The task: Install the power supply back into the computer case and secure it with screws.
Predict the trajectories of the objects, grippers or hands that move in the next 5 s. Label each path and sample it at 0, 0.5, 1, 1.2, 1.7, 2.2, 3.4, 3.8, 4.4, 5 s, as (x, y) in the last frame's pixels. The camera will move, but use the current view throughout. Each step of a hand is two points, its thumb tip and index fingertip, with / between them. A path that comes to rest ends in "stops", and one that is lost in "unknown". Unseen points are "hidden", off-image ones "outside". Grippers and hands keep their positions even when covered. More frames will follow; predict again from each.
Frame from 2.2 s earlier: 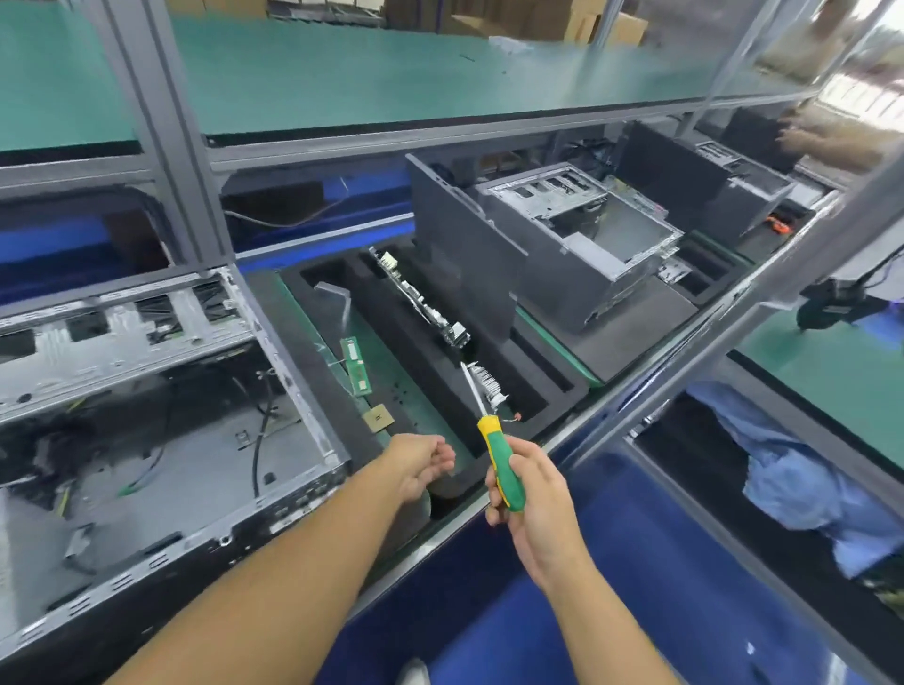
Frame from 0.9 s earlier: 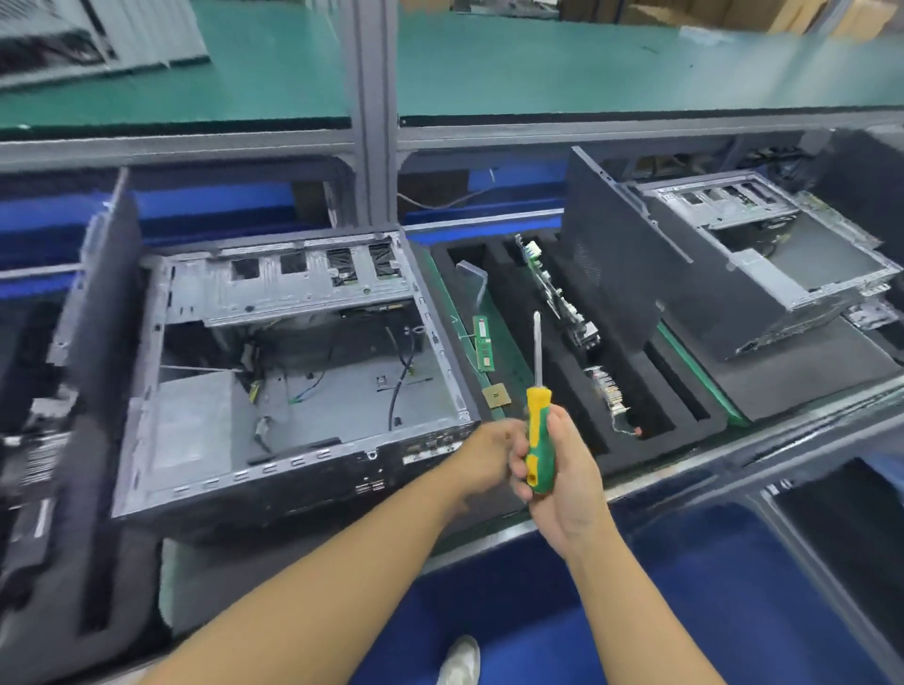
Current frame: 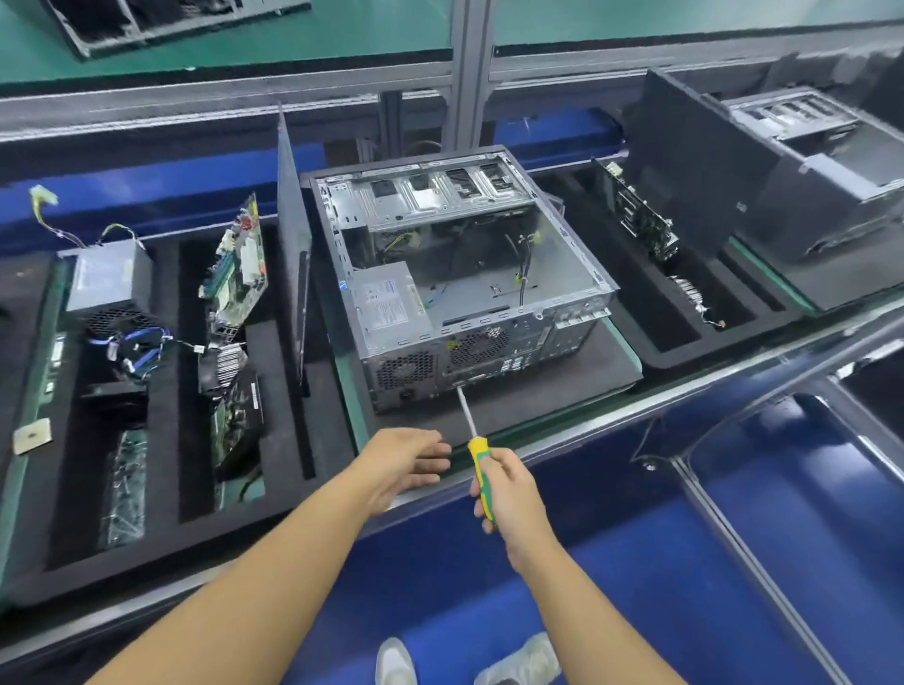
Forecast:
green and yellow screwdriver: (479, 455) (457, 444) (454, 448) (455, 455) (458, 460) (450, 450) (461, 445) (456, 459) stops
left hand: (441, 439)/(445, 444) (459, 433)/(460, 440) (447, 403)/(439, 415) (422, 331)/(429, 314) (432, 324)/(442, 320) stops
right hand: (480, 459)/(470, 463) (459, 445)/(449, 462) (460, 448)/(462, 473) (459, 456)/(455, 471) (461, 461)/(445, 480) (460, 458)/(454, 485) (460, 458)/(478, 477) (463, 464)/(446, 484) (474, 460)/(453, 486) (460, 465)/(445, 482)

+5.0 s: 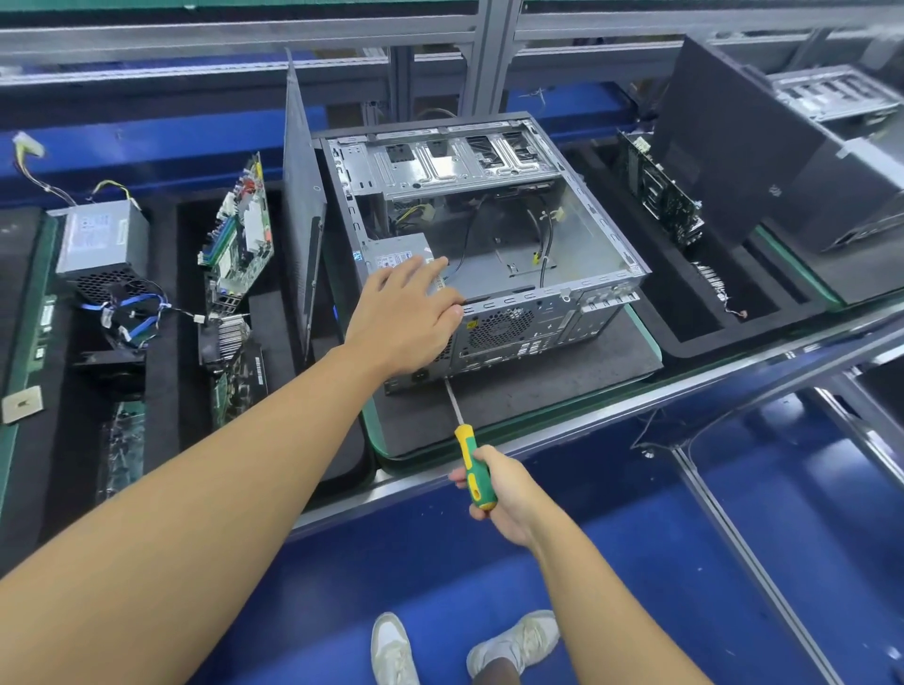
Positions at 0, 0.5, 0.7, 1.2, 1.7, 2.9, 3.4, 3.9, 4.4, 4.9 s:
left hand: (456, 303)/(460, 300) (446, 331)/(459, 294) (446, 331)/(459, 294) (446, 330)/(459, 293) (445, 329)/(459, 293) (445, 330)/(459, 294) (445, 330)/(459, 294) (447, 347)/(457, 334) (487, 435)/(482, 451) (499, 437)/(492, 451)
right hand: (473, 451)/(457, 467) (474, 443)/(461, 475) (478, 456)/(482, 466) (464, 451)/(468, 466) (476, 454)/(457, 472) (471, 450)/(475, 468) (474, 452)/(470, 465) (477, 456)/(469, 466) (462, 461)/(480, 455) (472, 468)/(488, 475)

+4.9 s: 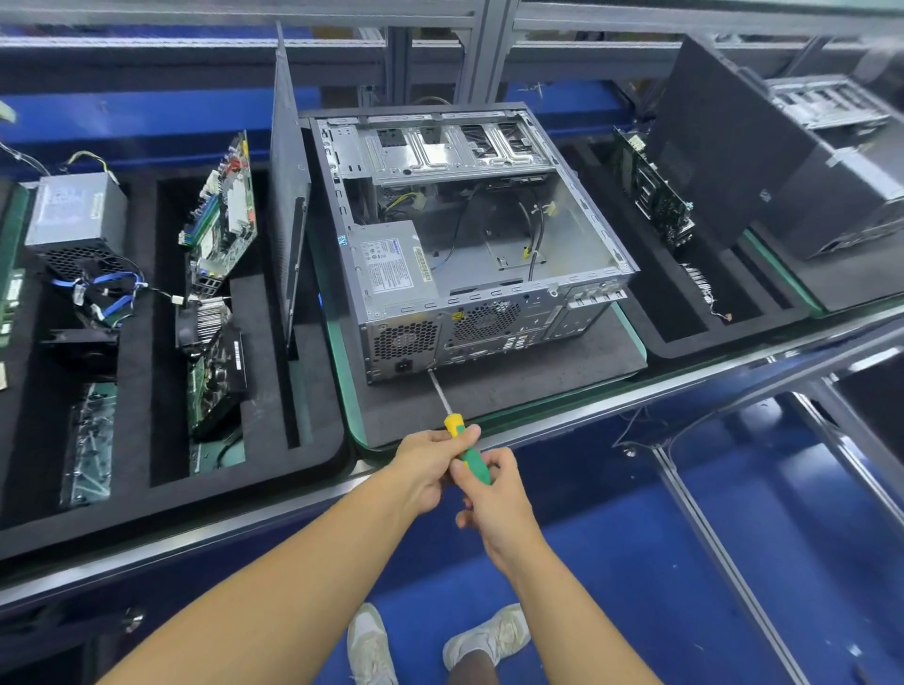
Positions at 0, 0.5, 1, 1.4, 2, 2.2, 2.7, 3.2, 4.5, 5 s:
green and yellow screwdriver: (458, 429) (458, 429) (459, 438) (463, 448) (683, 376) (737, 349) (750, 313) (623, 318) (405, 412) (413, 418)
left hand: (481, 430)/(473, 444) (469, 434)/(470, 443) (428, 372)/(423, 381) (427, 374)/(422, 382) (617, 355)/(628, 355) (660, 320)/(662, 321) (672, 275)/(686, 281) (575, 269)/(608, 272) (383, 330)/(400, 290) (382, 338)/(400, 294)
right hand: (452, 461)/(469, 468) (456, 458)/(465, 457) (474, 454)/(465, 460) (477, 466)/(473, 470) (679, 394)/(666, 388) (735, 365)/(726, 354) (751, 329)/(735, 322) (621, 296)/(598, 308) (408, 396)/(402, 377) (412, 414)/(389, 429)

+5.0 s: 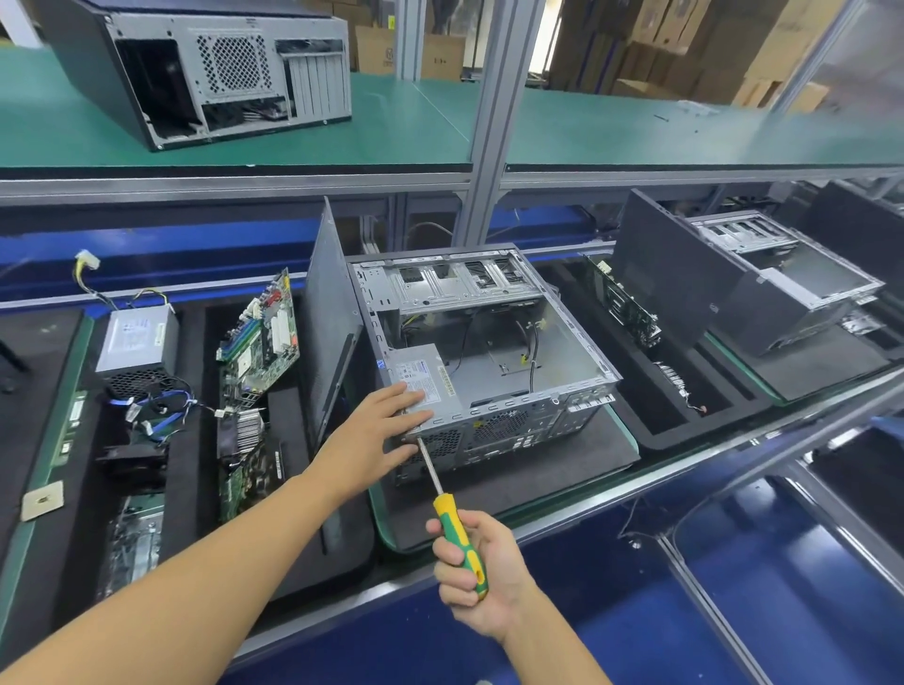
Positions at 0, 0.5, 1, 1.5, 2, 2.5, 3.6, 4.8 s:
left hand: (415, 446)/(430, 408) (405, 451)/(415, 396) (452, 515)/(452, 523) (461, 509)/(454, 499) (470, 514)/(464, 513) (469, 513)/(458, 519) (476, 512)/(471, 522) (457, 516)/(463, 510)
right hand: (448, 516)/(429, 531) (436, 513)/(456, 521) (463, 521)/(447, 546) (455, 531)/(453, 559) (440, 541)/(441, 556) (439, 553)/(455, 544) (450, 540)/(464, 533) (485, 530)/(450, 549)

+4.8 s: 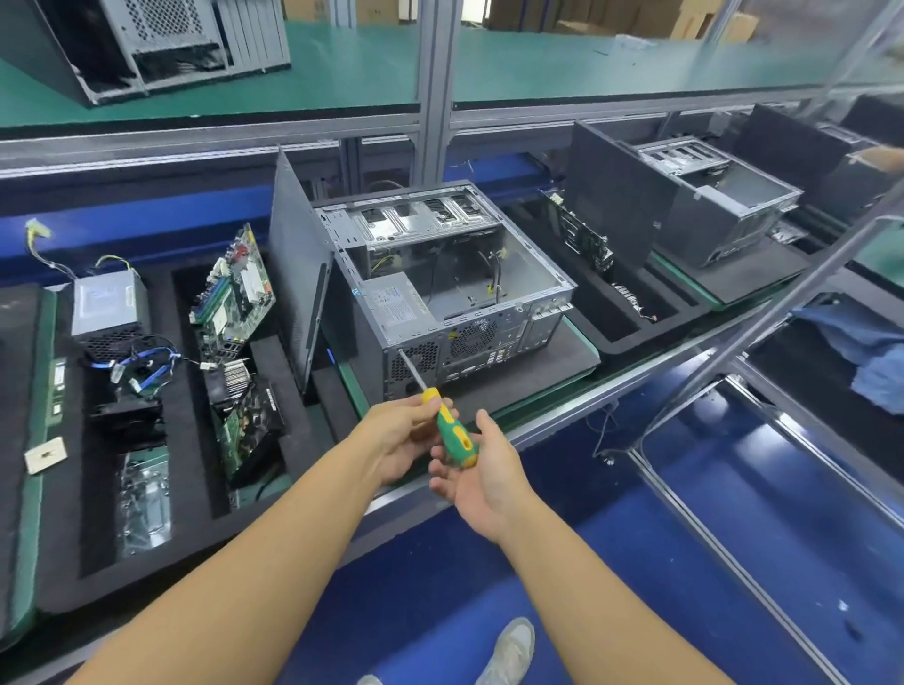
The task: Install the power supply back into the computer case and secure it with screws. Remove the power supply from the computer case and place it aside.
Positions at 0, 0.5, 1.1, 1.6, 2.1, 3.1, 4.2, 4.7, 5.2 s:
green and yellow screwdriver: (441, 412) (439, 412) (436, 401) (498, 386) (623, 296) (613, 207) (461, 305) hidden hidden
left hand: (441, 405)/(446, 402) (440, 406)/(442, 393) (409, 346)/(415, 352) (420, 381)/(421, 378) (581, 300)/(587, 296) (608, 246)/(622, 245) (422, 358)/(421, 279) (411, 361)/(415, 289) (409, 382)/(400, 298)
right hand: (467, 410)/(438, 431) (459, 409)/(435, 425) (445, 415)/(451, 416) (506, 396)/(496, 404) (625, 302)/(614, 302) (614, 216)/(612, 224) (414, 284)/(411, 286) (405, 291)/(385, 273) (400, 294)/(386, 277)

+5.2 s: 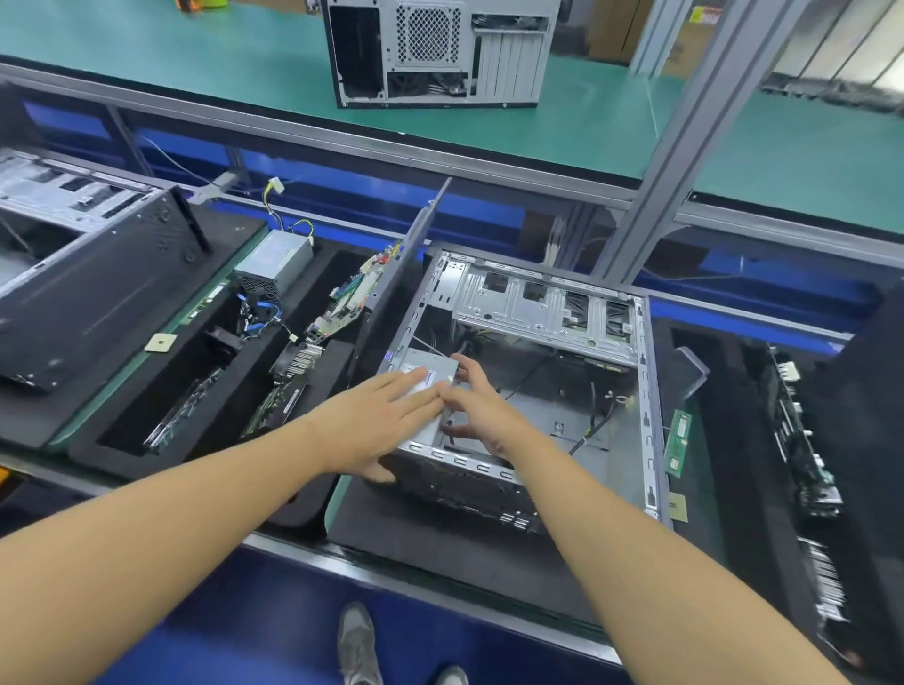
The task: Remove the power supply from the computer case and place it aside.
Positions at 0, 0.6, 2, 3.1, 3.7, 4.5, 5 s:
grey metal power supply: (425, 393) (424, 380) (418, 395) (426, 377) (430, 370) (424, 371) (412, 369)
left hand: (376, 484)/(430, 390) (370, 448)/(425, 386) (390, 430)/(449, 357) (404, 413)/(459, 326) (432, 342)/(430, 321) (400, 411)/(433, 351) (412, 410)/(409, 320)
right hand: (435, 386)/(448, 357) (424, 376)/(448, 341) (419, 438)/(426, 322) (418, 420)/(431, 305) (410, 416)/(442, 310) (422, 421)/(434, 320) (400, 419)/(403, 312)

